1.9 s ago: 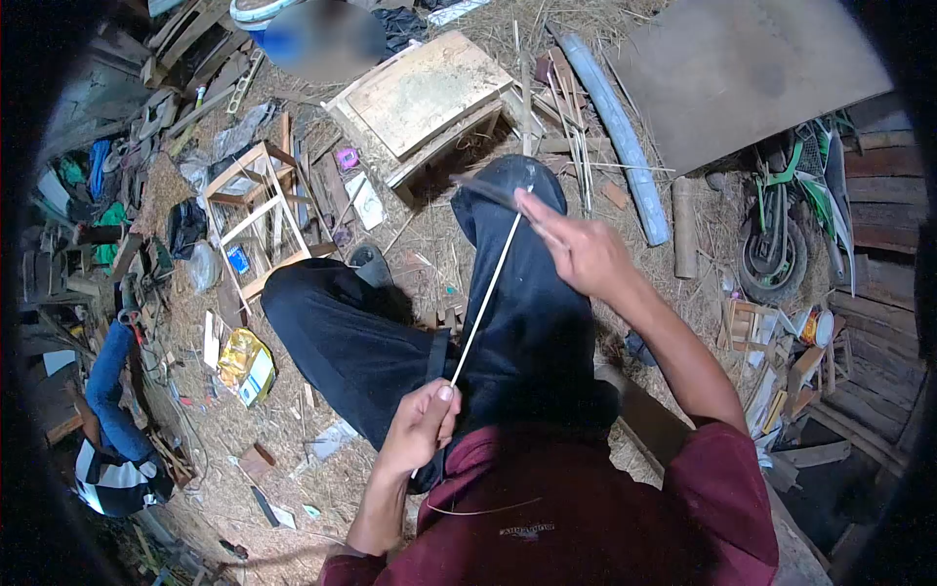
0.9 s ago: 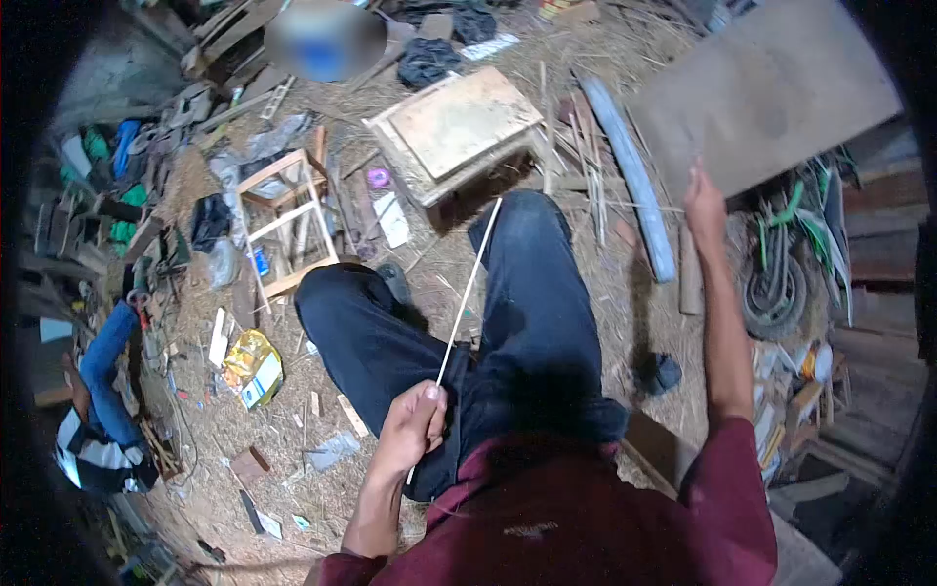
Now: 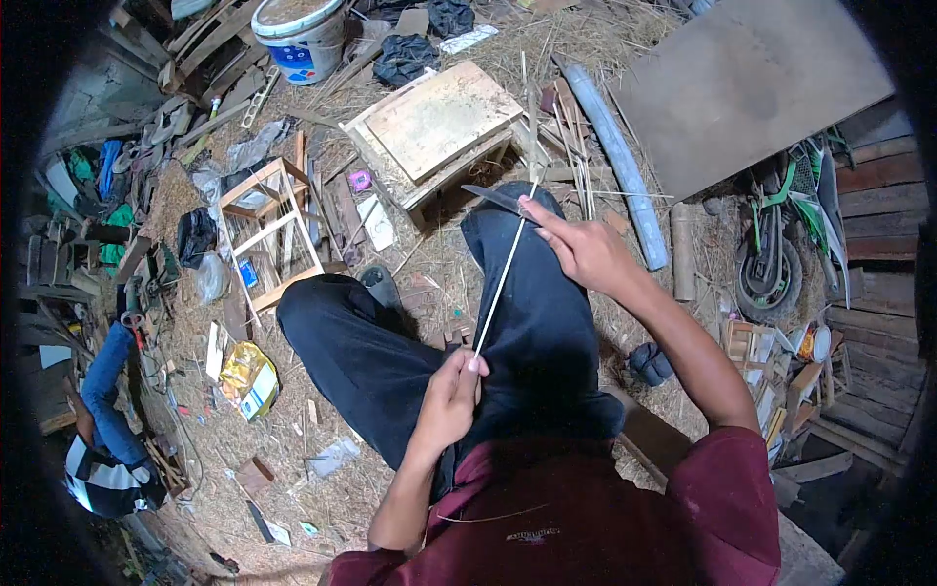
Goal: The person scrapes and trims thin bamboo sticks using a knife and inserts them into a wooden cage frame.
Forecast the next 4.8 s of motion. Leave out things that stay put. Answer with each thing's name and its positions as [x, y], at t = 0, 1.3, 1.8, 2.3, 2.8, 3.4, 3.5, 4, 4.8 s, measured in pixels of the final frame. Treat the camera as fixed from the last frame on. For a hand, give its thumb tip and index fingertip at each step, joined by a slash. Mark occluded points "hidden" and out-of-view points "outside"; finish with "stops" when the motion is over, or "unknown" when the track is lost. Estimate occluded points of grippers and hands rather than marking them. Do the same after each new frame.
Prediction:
thin bamboo stick: [498, 296] [444, 221] [279, 233] [314, 180] [291, 164] [314, 175] [310, 175] [304, 194] [300, 188]
black-handled knife: [520, 209] [547, 96] [422, 146] [350, 206] [331, 188] [357, 201] [356, 202] [351, 218] [345, 210]
wooden cage frame: [274, 234] [274, 234] [274, 234] [269, 241] [287, 230] [299, 220] [299, 217] [318, 238] [323, 228]
left hand: [475, 359]/[483, 375] [391, 328]/[404, 335] [194, 277]/[200, 273] [278, 249]/[275, 254] [313, 273]/[313, 269] [340, 237]/[336, 233] [338, 236]/[335, 232] [263, 255]/[260, 263] [260, 240]/[263, 255]
right hand: [544, 237]/[525, 200] [521, 93]/[523, 101] [413, 175]/[428, 181] [347, 236]/[353, 242] [323, 207]/[328, 216] [364, 226]/[370, 227] [364, 229]/[370, 230] [356, 241]/[362, 242] [348, 240]/[353, 242]

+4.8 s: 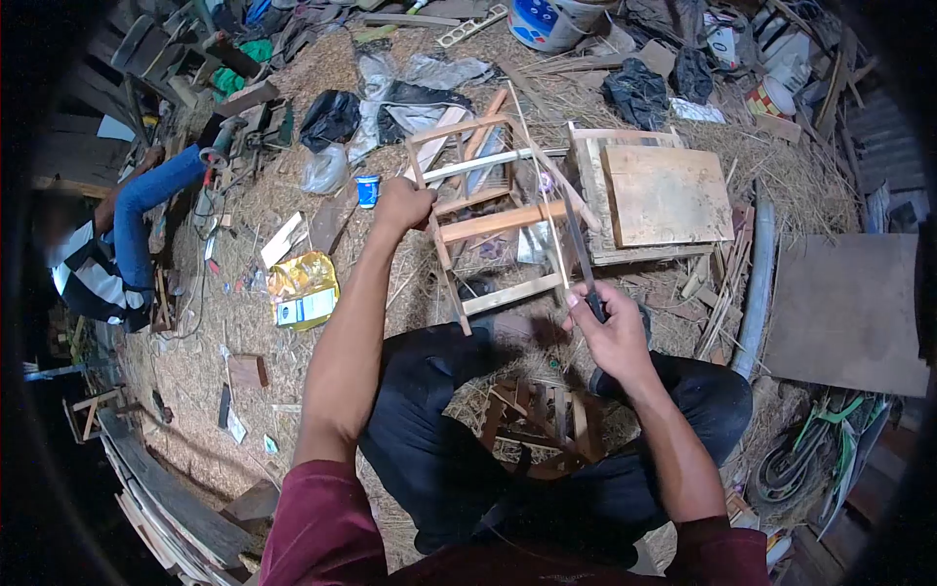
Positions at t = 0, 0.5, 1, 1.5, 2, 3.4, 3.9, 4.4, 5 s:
thin bamboo stick: [545, 195] [556, 214] [531, 220] [535, 210] [538, 205] [527, 217] [530, 222] [539, 236] [538, 232]
black-handled knife: [583, 261] [602, 254] [558, 279] [568, 261] [570, 261] [554, 293] [554, 294] [577, 277] [560, 265]
wooden cage frame: [495, 217] [503, 219] [498, 232] [514, 223] [510, 221] stops
left hand: [431, 193]/[421, 209] [440, 210]/[432, 221] [445, 235]/[439, 244] [452, 221]/[451, 227] [458, 228]/[458, 233] [517, 184]/[513, 171] [523, 185]/[522, 195] [528, 191]/[524, 199] [529, 190]/[526, 194]
right hand: [571, 298]/[568, 297] [587, 288]/[584, 290] [556, 311]/[556, 316] [566, 296]/[566, 305] [569, 287]/[569, 300] [551, 322]/[550, 318] [550, 325]/[553, 325] [565, 300]/[568, 303] [549, 292]/[557, 296]

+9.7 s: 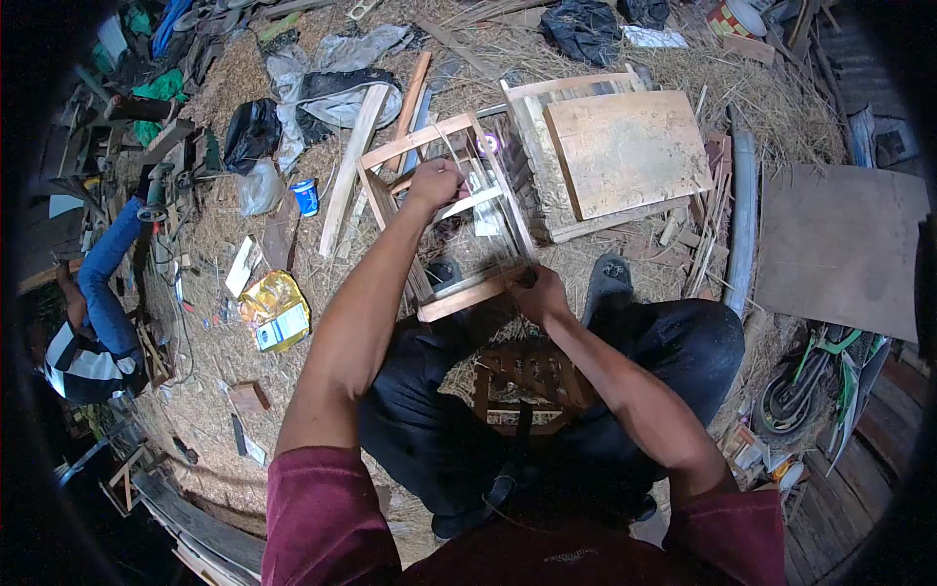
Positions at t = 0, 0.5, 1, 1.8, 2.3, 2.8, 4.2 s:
thin bamboo stick: [479, 214] [480, 214] [479, 213] [480, 213] [479, 214] [474, 216] [560, 215]
black-handled knife: [515, 248] [516, 249] [517, 250] [517, 250] [518, 249] [517, 250] [635, 224]
left hand: [460, 176]/[463, 175] [461, 176]/[464, 174] [464, 175]/[464, 173] [466, 176]/[465, 174] [463, 177]/[463, 173] [453, 177]/[456, 176] [629, 269]/[642, 255]
right hand: [509, 282]/[518, 275] [510, 283]/[517, 276] [510, 282]/[518, 276] [507, 278]/[518, 273] [506, 277]/[515, 270] [505, 279]/[513, 278] [665, 280]/[668, 271]

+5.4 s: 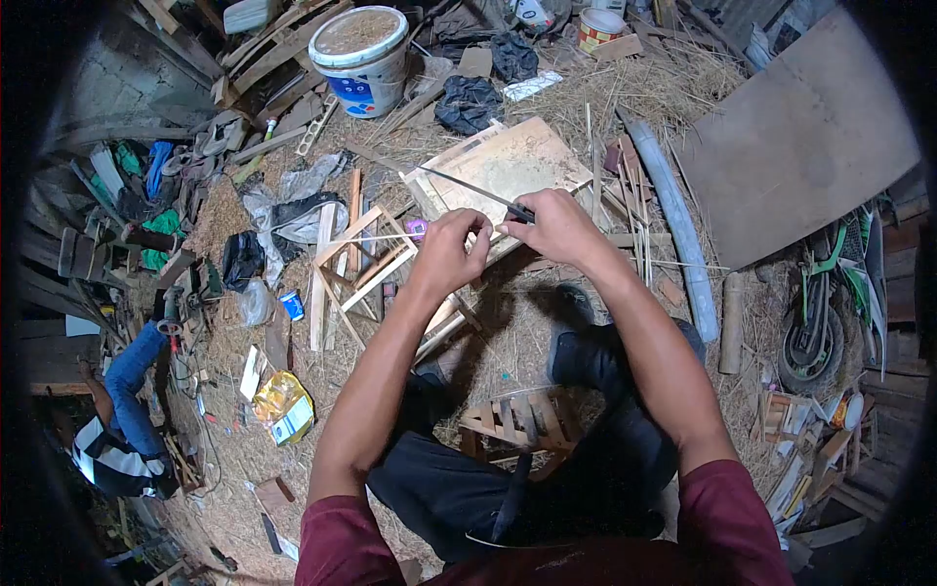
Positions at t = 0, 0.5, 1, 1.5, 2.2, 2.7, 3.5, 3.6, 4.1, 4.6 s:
thin bamboo stick: [425, 234] [446, 247] [445, 257] [441, 259] [440, 260] [438, 260] [435, 259] [437, 263] [448, 269] [442, 261]
black-handled knife: [483, 193] [491, 225] [480, 241] [476, 237] [472, 237] [470, 233] [463, 222] [467, 228] [480, 245] [467, 225]
left hand: [487, 228]/[483, 224] [448, 236]/[438, 231] [465, 238]/[449, 229] [472, 237]/[454, 230] [471, 239]/[455, 236] [471, 237]/[459, 236] [457, 242]/[457, 244] [461, 245]/[459, 247] [473, 252]/[467, 254] [464, 242]/[460, 248]
right hand: [508, 229]/[520, 219] [499, 249]/[511, 246] [497, 276]/[497, 245] [495, 280]/[486, 238] [496, 286]/[485, 237] [492, 275]/[482, 233] [484, 265]/[474, 224] [489, 271]/[479, 230] [504, 292]/[493, 248] [488, 268]/[479, 225]

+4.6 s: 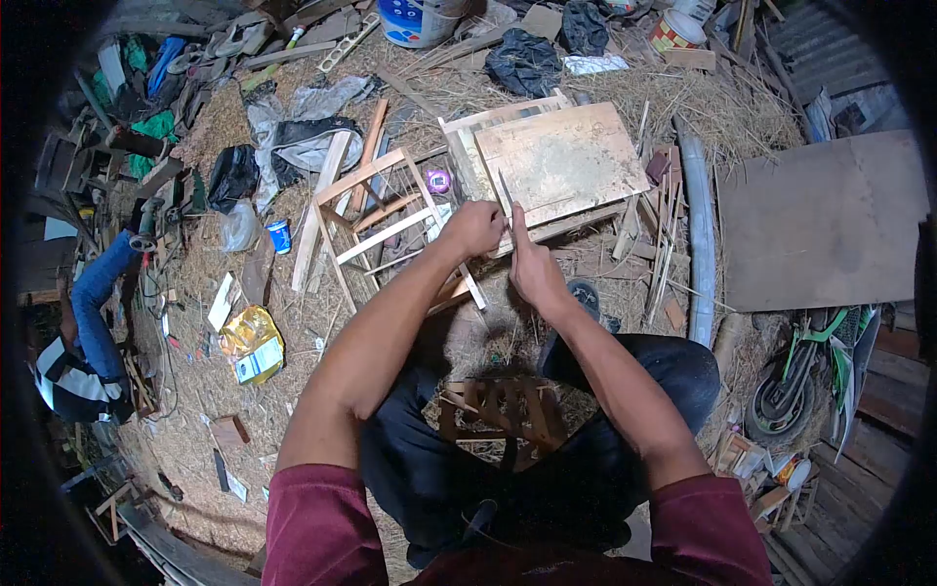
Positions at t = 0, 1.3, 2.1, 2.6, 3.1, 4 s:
black-handled knife: [511, 202] [515, 212] [510, 203] [522, 229] [516, 214] [515, 216]
right hand: [523, 256]/[525, 207] [524, 267]/[527, 218] [521, 256]/[524, 207] [528, 282]/[535, 233] [522, 266]/[530, 220] [522, 270]/[528, 221]

